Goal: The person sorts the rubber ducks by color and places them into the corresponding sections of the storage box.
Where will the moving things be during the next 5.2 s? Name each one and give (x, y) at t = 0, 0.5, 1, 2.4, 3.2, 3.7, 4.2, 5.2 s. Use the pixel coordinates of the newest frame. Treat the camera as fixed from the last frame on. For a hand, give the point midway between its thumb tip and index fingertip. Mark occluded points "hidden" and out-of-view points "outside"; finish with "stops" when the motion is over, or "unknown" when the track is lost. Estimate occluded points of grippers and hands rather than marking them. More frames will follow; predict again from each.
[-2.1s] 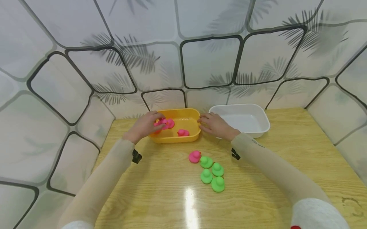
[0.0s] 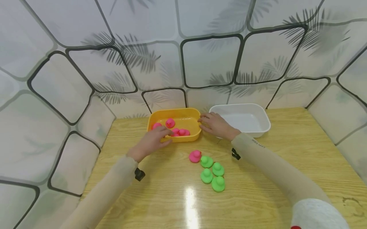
pink rubber duck: (196, 156) (196, 156) (196, 156) (197, 156) (192, 156) (187, 153) (184, 143) (180, 127)
left hand: (173, 139) (181, 146) (191, 152) (199, 155) (194, 155) (189, 151) (185, 142) (181, 126)

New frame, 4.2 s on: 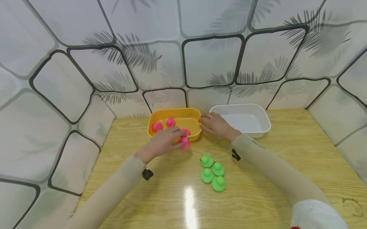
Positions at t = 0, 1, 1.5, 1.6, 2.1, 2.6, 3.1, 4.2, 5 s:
pink rubber duck: (184, 143) (180, 126) (179, 122) (179, 121) (178, 116) (180, 116) (180, 122) hidden (180, 122)
left hand: (185, 141) (182, 126) (181, 121) (180, 121) (179, 115) (181, 115) (181, 120) (191, 127) (202, 128)
right hand: (199, 124) (200, 124) (199, 124) (199, 123) (199, 124) (200, 124) (200, 124) (204, 129) (212, 146)

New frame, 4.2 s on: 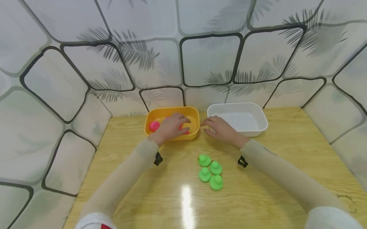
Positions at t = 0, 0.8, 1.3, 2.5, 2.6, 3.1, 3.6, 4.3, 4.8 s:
green rubber duck: (216, 168) (216, 168) (216, 168) (220, 168) (221, 168) (224, 167) (229, 156) (232, 139) (231, 129)
left hand: (189, 126) (200, 127) (204, 122) (212, 122) stops
right hand: (202, 128) (210, 146) (215, 156) (220, 165) (220, 165) (223, 165) (229, 154) (233, 137) (232, 127)

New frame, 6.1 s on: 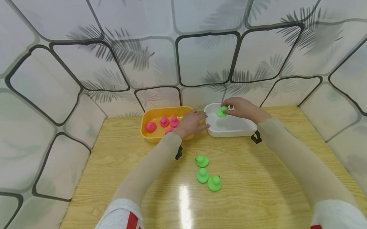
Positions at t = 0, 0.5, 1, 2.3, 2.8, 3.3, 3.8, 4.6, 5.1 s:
green rubber duck: (222, 112) (219, 110) (217, 109) hidden hidden (238, 122) stops
right hand: (222, 110) (219, 108) (217, 107) (221, 116) (219, 126) (219, 137) (212, 153) (201, 162) (203, 162)

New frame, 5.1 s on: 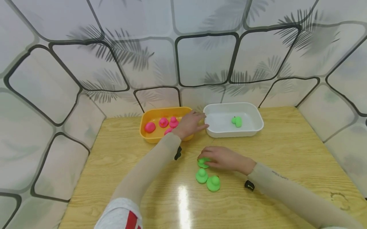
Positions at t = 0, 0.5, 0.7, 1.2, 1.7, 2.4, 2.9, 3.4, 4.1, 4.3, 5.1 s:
green rubber duck: (204, 163) (212, 161) (215, 161) (225, 154) (233, 145) (237, 133) (236, 126) (236, 116) (236, 110) (236, 111) (223, 114)
right hand: (202, 162) (210, 160) (213, 159) (223, 153) (232, 143) (236, 131) (235, 123) (235, 114) (235, 107) (234, 108) (235, 113)

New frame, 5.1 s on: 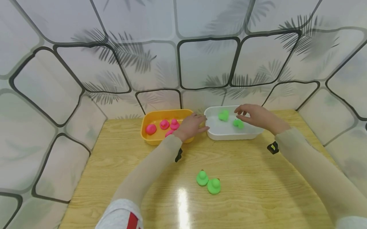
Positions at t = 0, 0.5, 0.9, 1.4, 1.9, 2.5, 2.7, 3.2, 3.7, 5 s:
green rubber duck: (214, 186) (214, 186) (214, 186) (214, 186) (214, 186) (214, 186) (214, 186) (214, 187) (217, 185) (229, 154)
right hand: (236, 116) (234, 127) (232, 136) (229, 146) (224, 160) (218, 175) (216, 180) (213, 185) (217, 182) (230, 152)

